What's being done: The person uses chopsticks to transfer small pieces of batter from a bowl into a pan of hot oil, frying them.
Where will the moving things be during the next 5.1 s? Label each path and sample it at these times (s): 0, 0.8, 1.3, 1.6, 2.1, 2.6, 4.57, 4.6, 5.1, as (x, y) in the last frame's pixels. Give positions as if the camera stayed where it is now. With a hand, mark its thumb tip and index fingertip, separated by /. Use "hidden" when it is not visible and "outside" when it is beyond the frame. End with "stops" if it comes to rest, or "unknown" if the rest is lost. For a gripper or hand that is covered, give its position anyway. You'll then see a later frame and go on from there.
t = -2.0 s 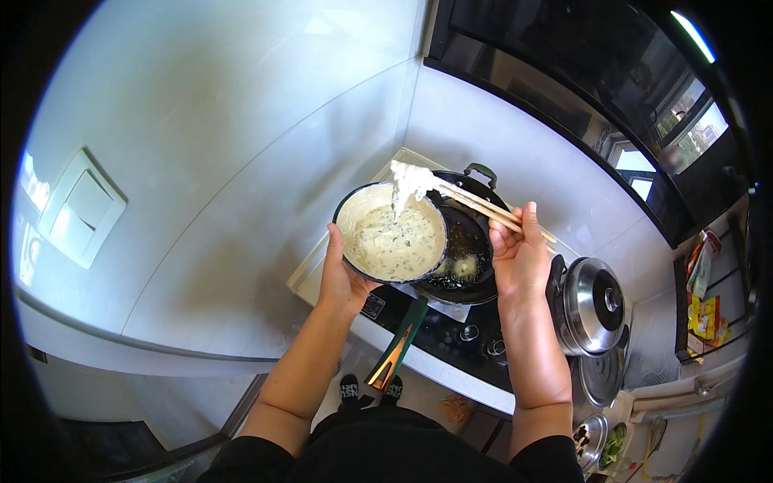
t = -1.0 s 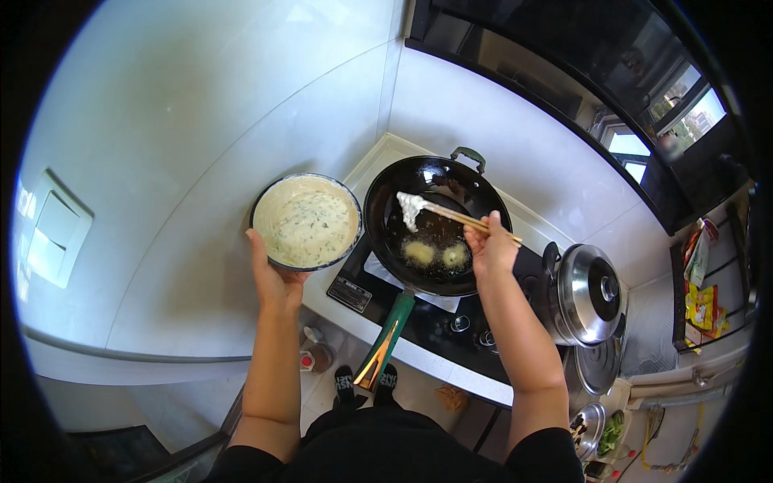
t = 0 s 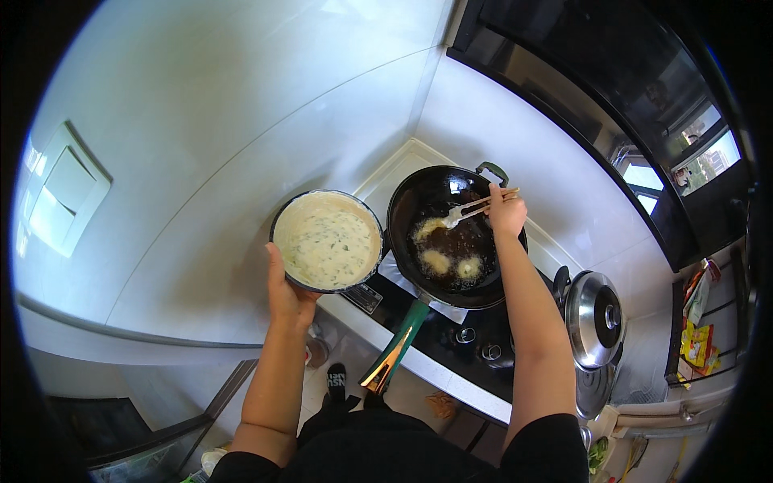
blue-rimmed bowl of batter: (327, 242) (338, 247) (334, 253) (313, 259) (306, 262) (310, 261) (368, 279) (371, 279) (378, 294)
batter-coated wooden chopsticks: (481, 205) (520, 227) (507, 234) (469, 212) (437, 198) (439, 186) (427, 288) (420, 296) (426, 310)
piece of batter: (431, 227) (469, 232) (477, 243) (469, 243) (442, 243) (436, 232) stops
left hand: (265, 242)/(302, 232) (278, 247)/(313, 238) (273, 254)/(309, 242) (254, 264)/(289, 250) (248, 269)/(282, 255) (251, 266)/(286, 254) (315, 270)/(340, 261) (316, 270)/(342, 261) (318, 272)/(356, 267)
right hand: (491, 184)/(495, 198) (533, 202)/(536, 214) (514, 210)/(520, 220) (465, 181)/(478, 188) (433, 165)/(446, 170) (440, 154)/(452, 161) (445, 307)/(447, 302) (432, 314)/(435, 308) (462, 294)/(462, 294)

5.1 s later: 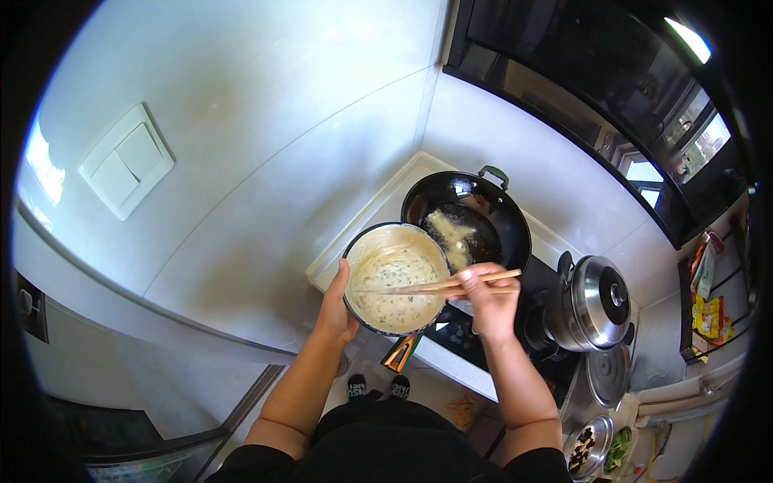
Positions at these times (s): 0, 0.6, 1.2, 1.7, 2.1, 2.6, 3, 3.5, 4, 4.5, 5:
blue-rimmed bowl of batter: (395, 279) (394, 283) (399, 273) (413, 253) (431, 244) (474, 229) (482, 231) (497, 232) (485, 238) (496, 224) (477, 243)
batter-coated wooden chopsticks: (437, 286) (448, 291) (444, 295) (465, 280) (505, 232) (577, 232) (584, 236) (562, 239) (584, 195) (561, 238) (544, 269)
piece of batter: hidden hidden hidden (397, 258) (441, 198) (531, 188) (546, 195) (520, 206) (543, 158) (514, 209) (476, 233)
left hand: (342, 259)/(374, 258) (339, 263)/(370, 261) (353, 255)/(376, 257) (357, 244)/(388, 240) (381, 226)/(413, 232) (431, 205)/(450, 219) (449, 205)/(462, 221) (458, 205)/(476, 218) (446, 210)/(463, 226) (462, 199)/(472, 212) (435, 211)/(454, 220)
right hand: (467, 269)/(468, 270) (485, 271)/(475, 262) (472, 275)/(463, 287) (497, 269)/(484, 277) (554, 236)/(538, 241) (614, 246)/(600, 249) (618, 250)/(605, 253) (599, 249)/(587, 252) (620, 218)/(608, 220) (596, 242)/(584, 246) (579, 260)/(564, 265)

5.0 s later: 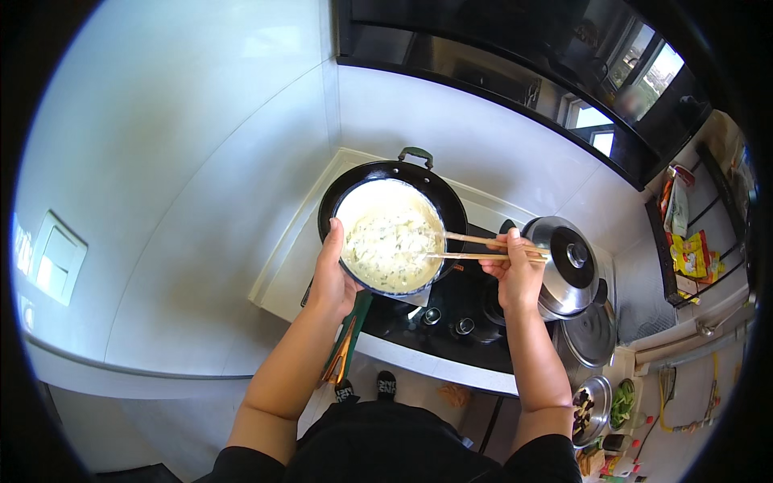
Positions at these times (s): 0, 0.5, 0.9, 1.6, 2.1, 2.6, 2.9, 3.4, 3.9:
blue-rimmed bowl of batter: (389, 238) (344, 270) (287, 229) (310, 223) (364, 217) (367, 224) (375, 221) stops
batter-coated wooden chopsticks: (477, 248) (419, 268) (382, 185) (398, 166) (471, 191) (474, 212) (483, 222) (450, 232) (445, 221)
piece of batter: (392, 226) (347, 266) (286, 187) (295, 165) (393, 185) (405, 203) (429, 203) (429, 239) hidden
left hand: (330, 218)/(363, 219) (277, 259)/(323, 253) (219, 222)/(277, 224) (236, 206)/(290, 212) (306, 195)/(343, 204) (317, 199)/(346, 209) (345, 198)/(352, 210) (357, 195)/(357, 207) (358, 199)/(356, 211)
right hand: (515, 230)/(500, 238) (455, 246)/(441, 258) (442, 166)/(425, 179) (466, 147)/(443, 161) (518, 178)/(503, 188) (512, 196)/(500, 206) (521, 213)/(507, 220) (457, 218)/(458, 224) (439, 214)/(447, 216)

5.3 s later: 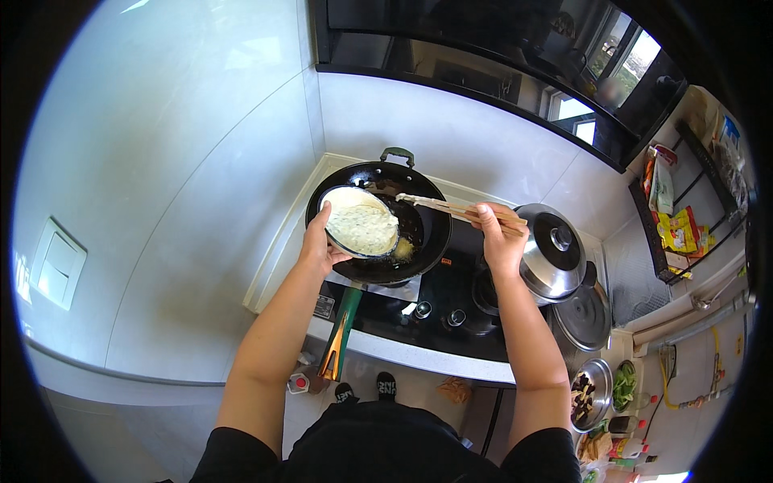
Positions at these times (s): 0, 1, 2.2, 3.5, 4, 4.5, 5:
blue-rimmed bowl of batter: (359, 222) (359, 208) (316, 255) (332, 244) (337, 233) (377, 210) (375, 198)
batter-coated wooden chopsticks: (461, 211) (456, 249) (388, 241) (406, 244) (405, 259) (441, 231) (456, 200)
piece of batter: hidden hidden hidden hidden (348, 254) (390, 209) (408, 174)
left hand: (328, 201)/(343, 217) (311, 191)/(340, 199) (267, 240)/(298, 237) (287, 225)/(311, 227) (300, 216)/(316, 224) (348, 190)/(357, 204) (344, 182)/(357, 195)
right hand: (477, 207)/(475, 207) (475, 247)/(470, 247) (392, 223)/(397, 231) (437, 212)/(424, 217) (433, 239)/(423, 250) (469, 224)/(456, 231) (487, 196)/(474, 203)

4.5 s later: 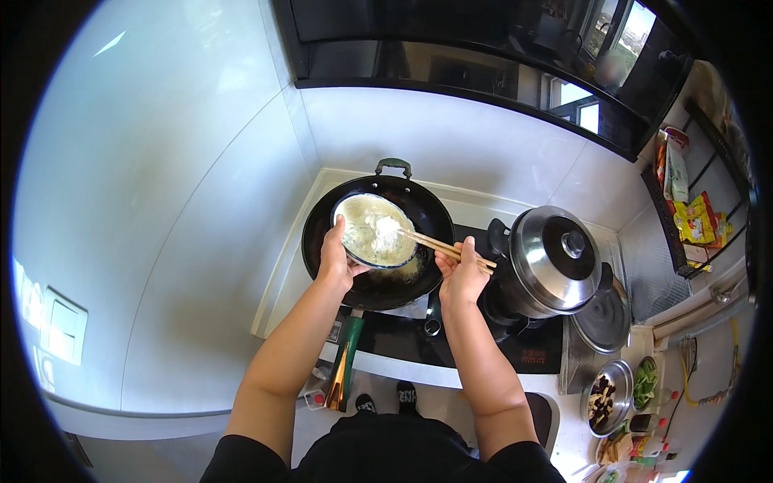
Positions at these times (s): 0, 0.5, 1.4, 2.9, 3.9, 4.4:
blue-rimmed bowl of batter: (373, 231) (371, 217) (364, 220) (356, 215) (347, 206) (320, 224)
batter-coated wooden chopsticks: (442, 248) (455, 213) (460, 230) (426, 217) (410, 187) (390, 186)
piece of batter: (385, 231) (399, 194) (410, 213) (399, 231) (391, 229) (391, 229)
left hand: (339, 214)/(353, 225) (336, 205)/(353, 214) (330, 204)/(342, 214) (326, 197)/(337, 210) (313, 195)/(328, 204) (270, 222)/(306, 214)
right hand: (472, 238)/(458, 246) (488, 207)/(475, 214) (484, 222)/(475, 229) (429, 202)/(432, 204) (427, 174)/(425, 179) (407, 164)/(403, 170)

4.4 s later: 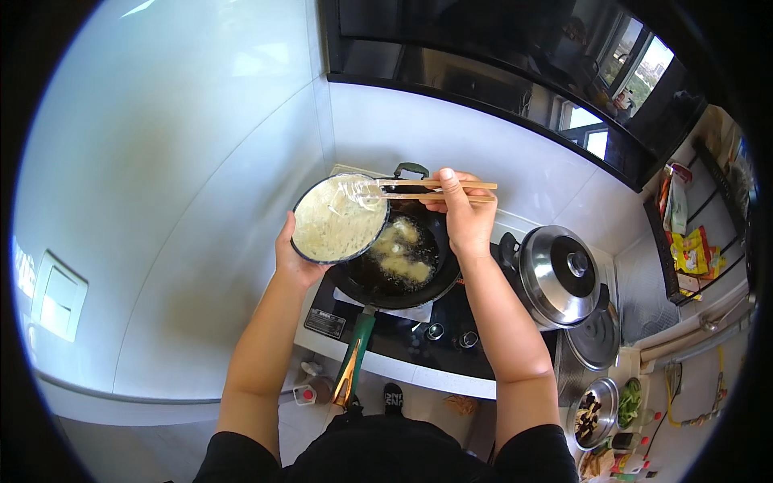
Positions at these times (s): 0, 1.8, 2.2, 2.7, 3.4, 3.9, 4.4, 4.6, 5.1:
blue-rimmed bowl of batter: (341, 219) (315, 327) (316, 329) (435, 363) (506, 402) (538, 417) (530, 416) (535, 420) (521, 416)
batter-coated wooden chopsticks: (423, 190) (338, 369) (352, 361) (430, 419) (494, 444) (525, 452) (513, 452) (518, 455) (508, 452)
clean wooden chopsticks: hidden hidden hidden hidden (572, 477) outside outside (576, 480) (600, 464)
left hand: (291, 210)/(327, 207) (263, 327)/(287, 313) (261, 325)/(291, 311) (374, 343)/(414, 333) unknown
right hand: (443, 171)/(436, 176) (342, 398)/(346, 384) (353, 384)/(362, 373) (429, 449)/(460, 423) (563, 479)/outside outside outside outside (606, 460)/(601, 464)

